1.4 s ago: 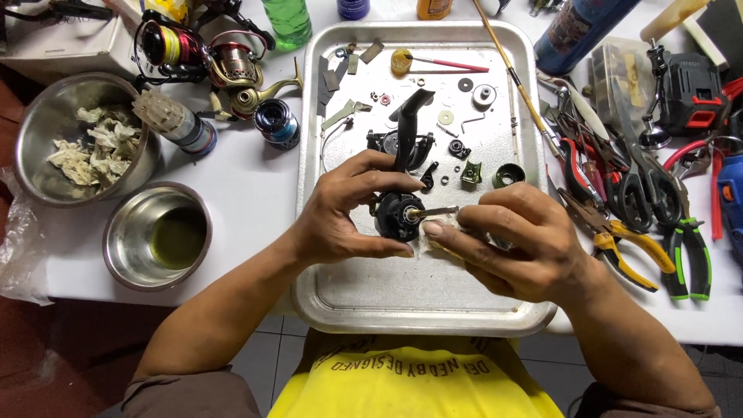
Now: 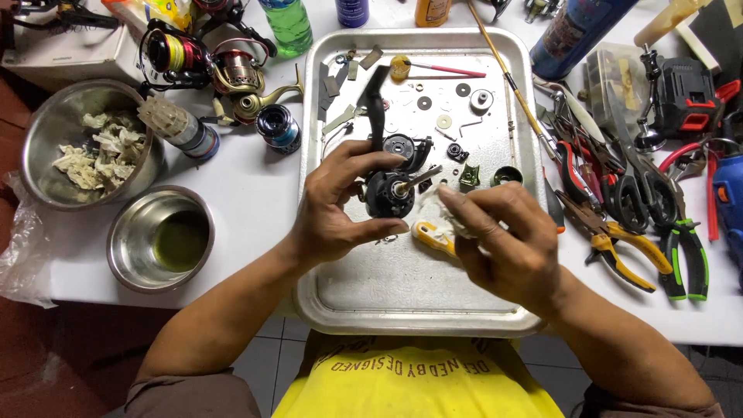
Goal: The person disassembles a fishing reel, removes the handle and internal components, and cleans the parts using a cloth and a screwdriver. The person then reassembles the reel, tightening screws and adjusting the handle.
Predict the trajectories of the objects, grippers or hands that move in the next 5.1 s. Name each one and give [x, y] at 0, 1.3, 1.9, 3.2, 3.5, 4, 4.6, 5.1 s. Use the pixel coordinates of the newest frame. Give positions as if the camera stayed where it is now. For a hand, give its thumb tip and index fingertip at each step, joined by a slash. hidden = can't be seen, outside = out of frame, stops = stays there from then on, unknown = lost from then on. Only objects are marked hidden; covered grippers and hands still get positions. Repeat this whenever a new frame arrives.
black fishing reel body: [389, 193] [398, 213] [402, 203] [410, 225] [413, 229] [415, 232] [394, 211] [383, 178]
crumpled white cleaning cloth: [447, 214] [452, 211] [446, 239] [425, 230] [425, 242] [445, 226] [436, 230] [447, 216]
left hand: [403, 227]/[394, 159] [400, 241]/[422, 189] [410, 233]/[415, 179] [420, 265]/[426, 184] [414, 271]/[432, 195] [420, 270]/[415, 184] [413, 240]/[360, 143] [393, 213]/[342, 101]
right hand: [462, 220]/[449, 190] [482, 208]/[461, 190] [473, 252]/[452, 220] [455, 225]/[424, 225] [458, 248]/[419, 245] [488, 234]/[442, 226] [451, 254]/[417, 204] [463, 243]/[440, 200]

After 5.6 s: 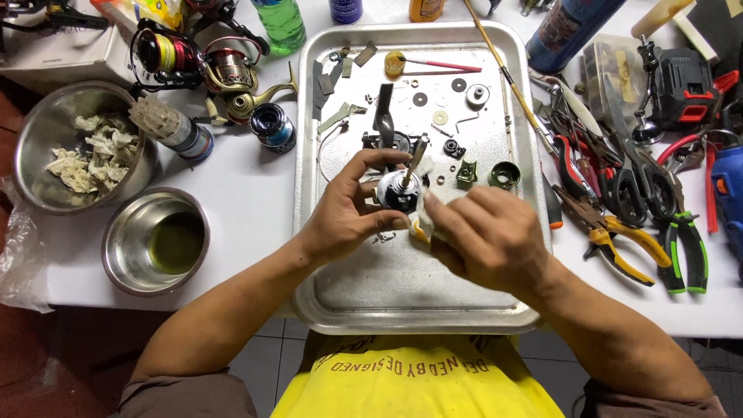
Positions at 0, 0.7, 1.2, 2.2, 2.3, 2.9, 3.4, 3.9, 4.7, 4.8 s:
black fishing reel body: [397, 190] [408, 211] [405, 201] [407, 197] [408, 197] [404, 205] [399, 199] [396, 205] [393, 202] [402, 203]
crumpled white cleaning cloth: [427, 209] [456, 203] [434, 206] [426, 218] [427, 218] [433, 234] [446, 232] [433, 232] [421, 236] [415, 234]
left hand: [409, 220]/[403, 152] [413, 240]/[422, 182] [405, 228]/[414, 177] [415, 232]/[413, 173] [414, 233]/[413, 173] [416, 237]/[404, 175] [416, 217]/[390, 167] [418, 216]/[391, 187] [404, 208]/[389, 181] [409, 219]/[401, 192]
right hand: [433, 227]/[421, 199] [448, 210]/[440, 185] [439, 211]/[426, 206] [438, 217]/[417, 214] [438, 217]/[416, 216] [437, 226]/[424, 228] [431, 221]/[426, 219] [420, 228]/[417, 221] [422, 235]/[402, 218] [416, 239]/[397, 219]

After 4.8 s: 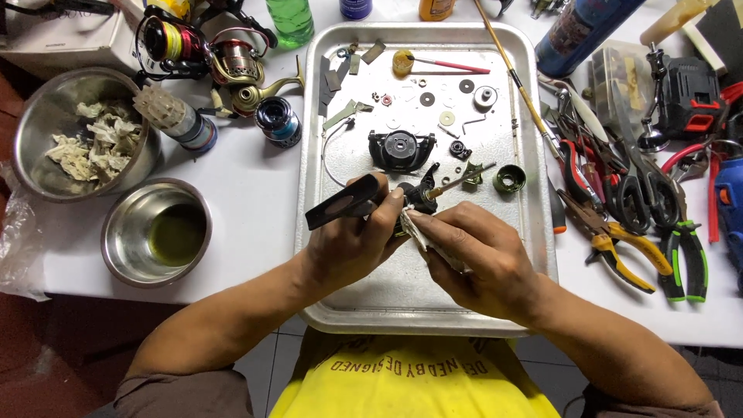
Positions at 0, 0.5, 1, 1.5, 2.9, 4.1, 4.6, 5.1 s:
black fishing reel body: [409, 202] [392, 193] [396, 237] [406, 256] [406, 254] [408, 256] [403, 248] [396, 225]
crumpled white cleaning cloth: [423, 233] [475, 216] [460, 207] [445, 251] [447, 252] [431, 246] [440, 251] [433, 247]
left hand: [414, 218]/[408, 191] [415, 222]/[380, 167] [404, 280]/[407, 197] [400, 295]/[443, 184] [400, 297]/[421, 179] [406, 288]/[414, 181] [402, 285]/[391, 173] [402, 253]/[372, 130]
right hand: [422, 238]/[405, 217] [467, 220]/[464, 208] [459, 218]/[451, 198] [443, 255]/[424, 256] [436, 259]/[435, 245] [436, 255]/[423, 249] [434, 249]/[429, 240] [432, 251]/[424, 238]

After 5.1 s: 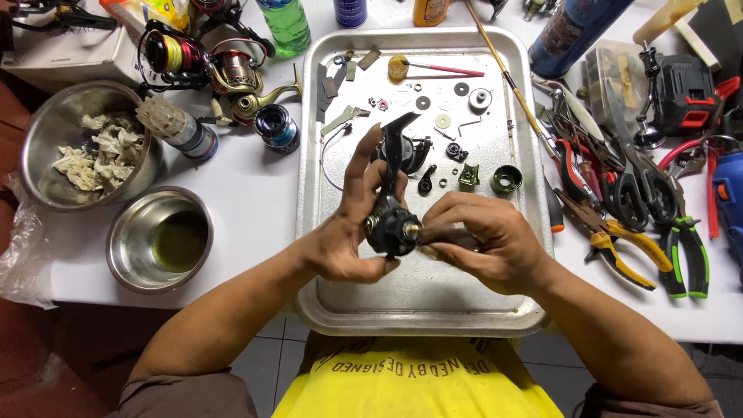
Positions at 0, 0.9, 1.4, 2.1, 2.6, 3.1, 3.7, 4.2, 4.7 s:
black fishing reel body: [392, 226] [396, 224] [395, 221] [394, 217] [387, 199] [395, 205] [394, 197] [403, 205] [399, 197]
crumpled white cleaning cloth: [430, 247] [443, 239] [448, 237] [446, 235] [438, 238] [446, 240] [455, 225] [455, 234] [480, 208]
left hand: [400, 254]/[366, 133] [401, 253]/[381, 134] [402, 250]/[379, 130] [405, 245]/[377, 130] [400, 225]/[371, 120] [409, 235]/[389, 134] [384, 224]/[395, 139] [407, 235]/[407, 148] [398, 231]/[406, 149]
right hand: [429, 251]/[420, 238] [432, 229]/[430, 219] [429, 230]/[434, 222] [429, 228]/[432, 218] [426, 250]/[428, 237] [423, 221]/[417, 225] [433, 213]/[431, 209] [424, 223]/[429, 218] [456, 193]/[463, 189]

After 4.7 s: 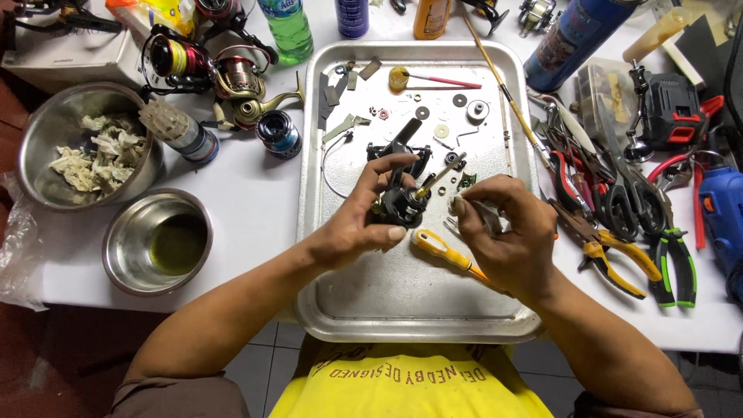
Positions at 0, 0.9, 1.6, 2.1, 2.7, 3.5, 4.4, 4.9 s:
black fishing reel body: [401, 204] [381, 200] [410, 242] [413, 243] [409, 239] [408, 228] [383, 183] [386, 142]
crumpled white cleaning cloth: [479, 216] [447, 225] hidden hidden [454, 224] stops
left hand: [399, 237]/[408, 157] [368, 190]/[396, 175] [387, 216]/[436, 226] [385, 207]/[445, 241] [413, 264]/[418, 243] [423, 261]/[418, 206] [405, 219]/[386, 164] [404, 166]/[396, 127]
right hand: [456, 201]/[463, 197] [429, 222]/[432, 213] [429, 244]/[448, 228] [433, 230]/[438, 230] [428, 240]/[428, 233] [428, 234]/[422, 225] [495, 161]/[484, 155] [550, 121]/[544, 108]

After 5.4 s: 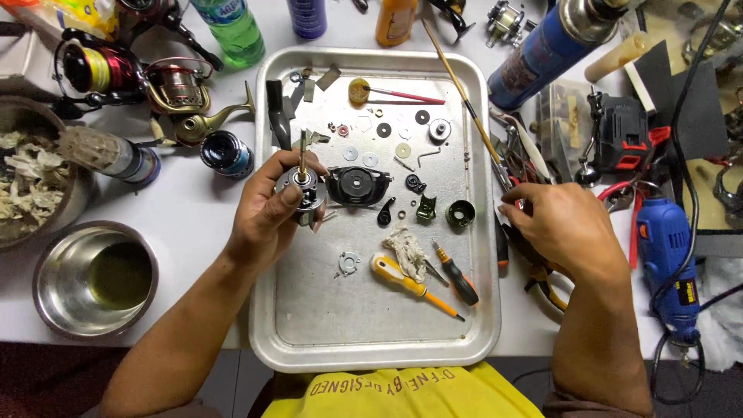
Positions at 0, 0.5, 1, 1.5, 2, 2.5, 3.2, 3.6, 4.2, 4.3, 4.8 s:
black fishing reel body: [301, 195] [310, 190] [319, 197] [332, 201] [357, 229] [344, 262] [330, 263] [329, 266] [296, 242] [302, 244] [308, 246]
left hand: [297, 190]/[314, 170] [294, 185]/[328, 171] [303, 183]/[338, 180] [310, 200]/[337, 170] [354, 245]/[315, 208] [330, 291]/[354, 222] [314, 284]/[355, 194] [316, 283]/[349, 207] [282, 223]/[322, 182] [289, 217]/[325, 187] [297, 233]/[332, 188]
right hand: [505, 209]/[508, 202] [548, 145]/[554, 147] [538, 153]/[539, 155] [483, 182]/[488, 180] [386, 263]/[389, 220] [362, 282]/[381, 216] [346, 288]/[386, 240] [348, 290]/[391, 232] [418, 229]/[438, 226] [430, 235]/[428, 224] [409, 236]/[401, 200]

